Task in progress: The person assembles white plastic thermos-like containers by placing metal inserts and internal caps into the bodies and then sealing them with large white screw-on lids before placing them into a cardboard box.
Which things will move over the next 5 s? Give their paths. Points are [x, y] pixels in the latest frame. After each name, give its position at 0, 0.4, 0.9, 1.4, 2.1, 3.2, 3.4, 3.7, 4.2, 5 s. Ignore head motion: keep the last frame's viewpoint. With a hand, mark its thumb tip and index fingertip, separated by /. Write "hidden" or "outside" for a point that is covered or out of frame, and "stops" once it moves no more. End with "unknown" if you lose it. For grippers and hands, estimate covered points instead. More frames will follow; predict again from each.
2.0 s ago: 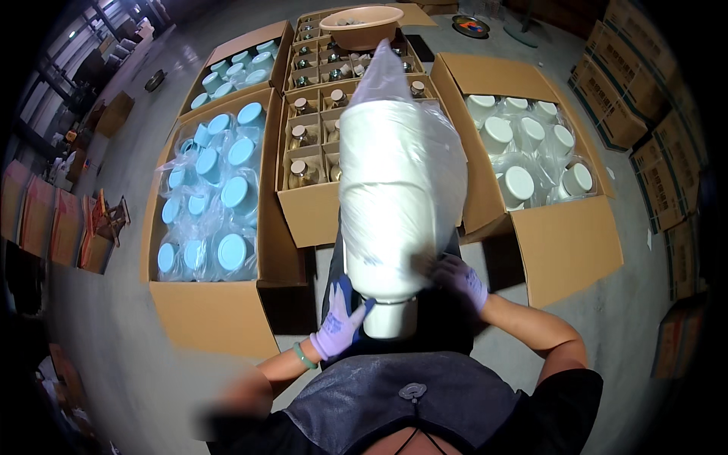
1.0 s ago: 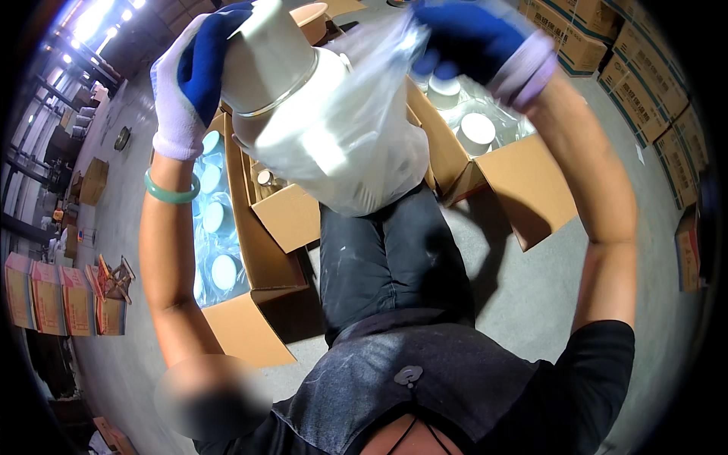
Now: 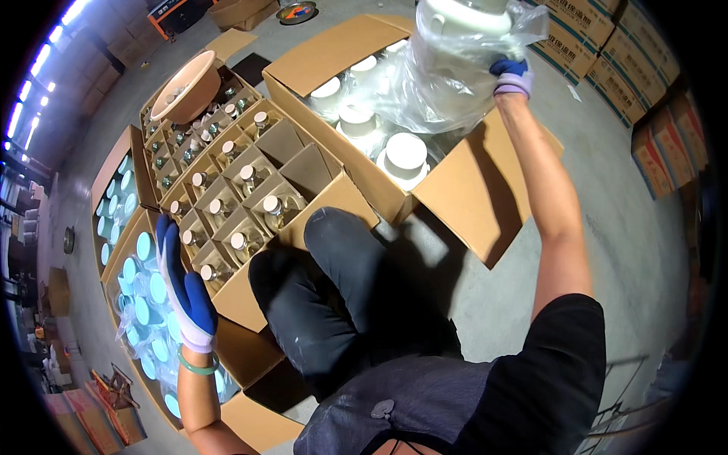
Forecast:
white plastic thermos: [461, 57] [423, 99] [433, 129] stops
white plastic thermos: [472, 101] [472, 101] [472, 101] [491, 112] [474, 51] [266, 232] [251, 256] [280, 261] [297, 265] [307, 275]
clear plastic bag: [455, 80] [426, 110] [437, 134] stops
clear plastic bag: hidden hidden hidden hidden [468, 68] [247, 273] [201, 225] [227, 193] [241, 178] [412, 295]
left hand: [191, 269]/[175, 224] [209, 251]/[202, 227] [248, 227]/[242, 205] [261, 237]/[253, 210] [277, 217]/[259, 194] [242, 301]/[244, 283] [199, 241]/[204, 218] [171, 197]/[202, 179] [156, 231]/[175, 211] [183, 229]/[205, 208]
right hand: [501, 58]/[503, 50] [456, 123]/[456, 113] [465, 80]/[464, 78] [456, 103]/[459, 97] [460, 31]/[455, 29] [206, 344]/[96, 215] [312, 413]/[207, 386] [338, 366]/[308, 380] [273, 209]/[264, 219] [243, 202]/[220, 177]

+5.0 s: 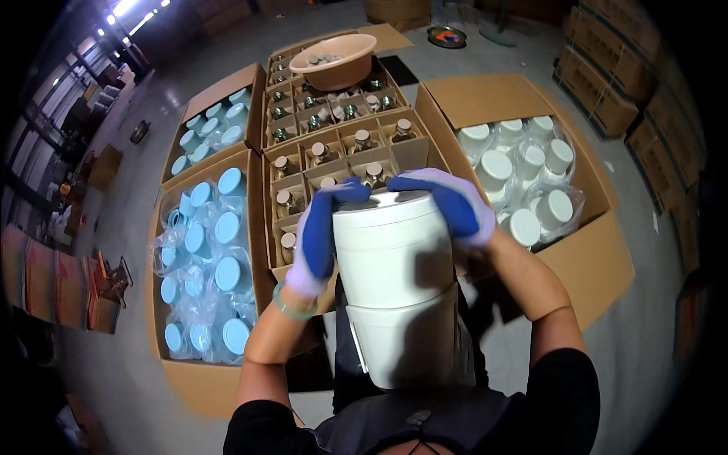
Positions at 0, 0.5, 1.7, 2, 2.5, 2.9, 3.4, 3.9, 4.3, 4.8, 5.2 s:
white plastic thermos: [398, 293] [382, 293] [395, 299] [395, 299] [395, 299] [416, 295] [432, 291] [419, 310] stops
white round screw-on lid: [383, 206] [369, 211] [332, 205] [332, 205] [332, 205] [332, 205] [345, 214] [255, 244] [266, 352] [314, 364] [375, 344]
black round inner cap: hidden [370, 207] [336, 207] hidden hidden hidden hidden hidden [289, 294] [309, 259] [329, 224]
shiny silver thermos insert: [403, 132] [403, 132] [396, 138] [401, 134] [397, 118] [406, 180] hidden hidden hidden hidden hidden
left hand: [333, 201]/[362, 191] [352, 248]/[311, 187] [332, 170]/[320, 152] [364, 155]/[357, 146] [348, 113]/[394, 109] [342, 166]/[383, 155] [340, 213]/[339, 194] [240, 230]/[228, 178] [290, 348]/[232, 284] [316, 365]/[251, 272] [331, 322]/[318, 277]
right hand: [421, 211]/[402, 173] [417, 215]/[406, 157] [395, 139]/[398, 119] [399, 137]/[402, 117] [431, 121]/[425, 56] [442, 179]/[402, 112] [424, 220]/[401, 215] [280, 175]/[277, 137] [335, 436]/[197, 233] [382, 408]/[300, 293] [472, 308]/[329, 202]

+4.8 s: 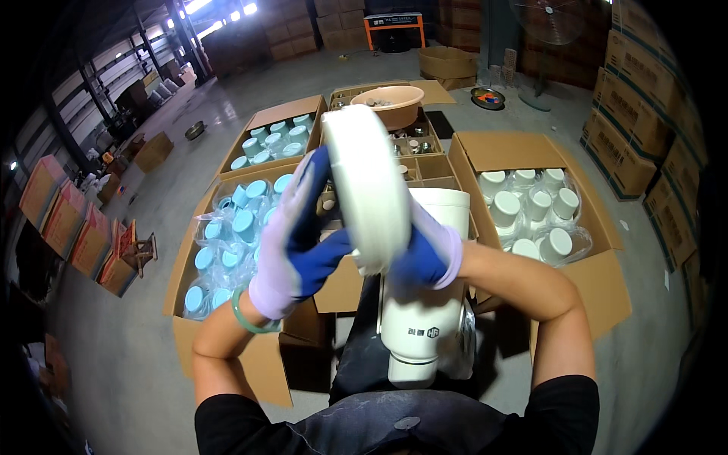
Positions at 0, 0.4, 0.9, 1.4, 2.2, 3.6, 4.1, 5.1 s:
white plastic thermos: [423, 296] [423, 296] [423, 296] [426, 279] [412, 273] [418, 291] [449, 307] [434, 290]
white round screw-on lid: [366, 188] [391, 178] [424, 172] [432, 197] [423, 199] [429, 224] [479, 244] [447, 213]
black round inner cap: [357, 204] [374, 183] hidden hidden [415, 202] [422, 227] [491, 233] [445, 209]
left hand: [355, 230]/[338, 172] [369, 209]/[376, 156] [371, 149]/[387, 139] [388, 177]/[410, 187] [365, 165]/[394, 171] [391, 189]/[397, 205] [442, 225]/[443, 229] [408, 199]/[404, 204]
right hand: [389, 254]/[370, 157] [430, 166]/[382, 145] [455, 179]/[438, 161] [460, 201]/[443, 185] [460, 187]/[445, 171] [435, 211]/[425, 206] [468, 225]/[468, 215] [468, 173]/[462, 162]

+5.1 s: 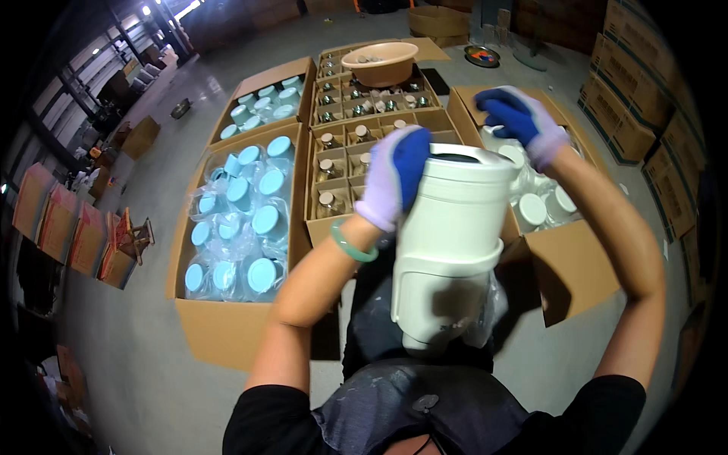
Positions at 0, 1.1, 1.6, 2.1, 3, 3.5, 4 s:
white plastic thermos: [449, 245] [431, 234] [431, 234] [431, 234] [465, 276] [421, 169] [417, 162]
clear plastic bag: [487, 313] [414, 120] [407, 151] [411, 211] [438, 167] [440, 236] [431, 231]
white round screw-on lid: [461, 162] [431, 164] [431, 164] [431, 164] [419, 221] [412, 253] [411, 245]
black round inner cap: [455, 158] [432, 173] [432, 173] hidden hidden hidden hidden
left hand: [422, 145]/[416, 151] [405, 109]/[396, 100] [390, 135]/[381, 140] [384, 304]/[390, 279] [438, 374]/[452, 358] [438, 86]/[433, 50] [440, 54]/[426, 37]
right hand: [483, 118]/[475, 107] [453, 84]/[445, 75] [449, 157]/[447, 144] [481, 297]/[471, 286] [442, 165]/[427, 155] [495, 152]/[484, 172] [459, 263]/[455, 250]

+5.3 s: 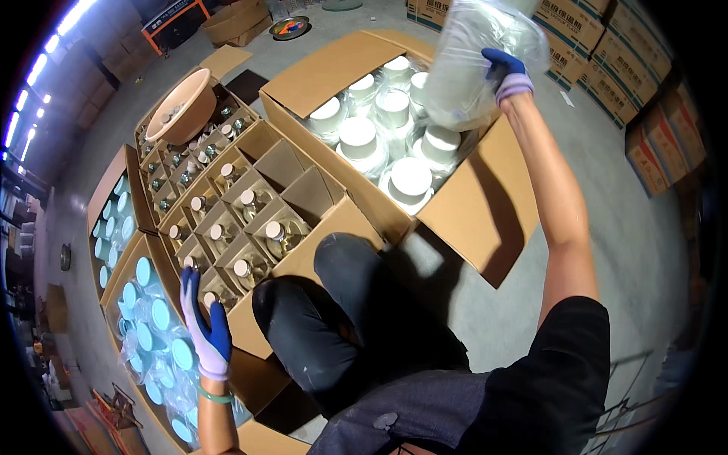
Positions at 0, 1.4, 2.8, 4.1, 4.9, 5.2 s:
white plastic thermos: [478, 63] [471, 121] stops
white plastic thermos: [421, 89] [438, 96] [316, 186] [181, 319] [202, 264] [287, 276]
clear plastic bag: [478, 74] [451, 114] stops
clear plastic bag: hidden [438, 106] [359, 71] [170, 291] [279, 297] [214, 282]
left hand: [213, 306]/[196, 275] [263, 279]/[252, 256] [405, 269]/[289, 151] [150, 367]/[138, 337] [260, 329]/[260, 320] [193, 287]/[206, 265]
right hand: [489, 46]/[487, 45] [426, 73]/[438, 63] unknown

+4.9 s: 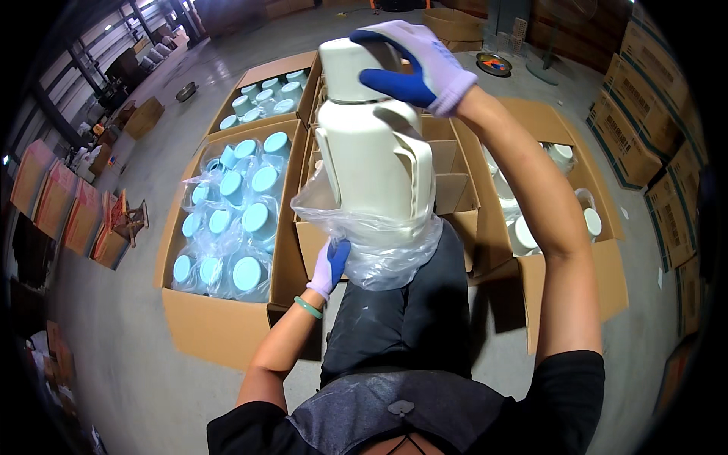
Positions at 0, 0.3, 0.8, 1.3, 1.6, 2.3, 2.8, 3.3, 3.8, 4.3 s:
white plastic thermos: [373, 159] [420, 217] [415, 250] [393, 244] [402, 232] [390, 215] [389, 205] [397, 200] stops
clear plastic bag: [373, 241] [340, 189] [402, 127] [445, 314] [457, 336] [457, 336] [457, 336] [457, 336] [457, 336] hidden
white round screw-on lid: hidden hidden [423, 166] [392, 169] [402, 166] [388, 169] [388, 161] [359, 137] [342, 166] [342, 166]
shiny silver thermos insert: [404, 136] [404, 136] [404, 136] [404, 136] [404, 136] [404, 136] [404, 136] [404, 136] [401, 139] [382, 84]
left hand: [348, 246]/[350, 242] [329, 176]/[353, 171] [382, 135]/[398, 130] [348, 140]/[372, 164] [368, 161]/[378, 153] [363, 179]/[353, 144] [372, 168]/[369, 139] [366, 150]/[362, 129] [298, 184]/[294, 180] [360, 93]/[393, 89]
right hand: [374, 83]/[363, 36] [459, 308]/[437, 273] [428, 179]/[424, 150] [461, 319]/[442, 312] [421, 167]/[409, 146] [435, 158]/[427, 139] [423, 155]/[412, 141] [387, 133]/[380, 131] [402, 143]/[407, 120] [418, 116]/[385, 77]

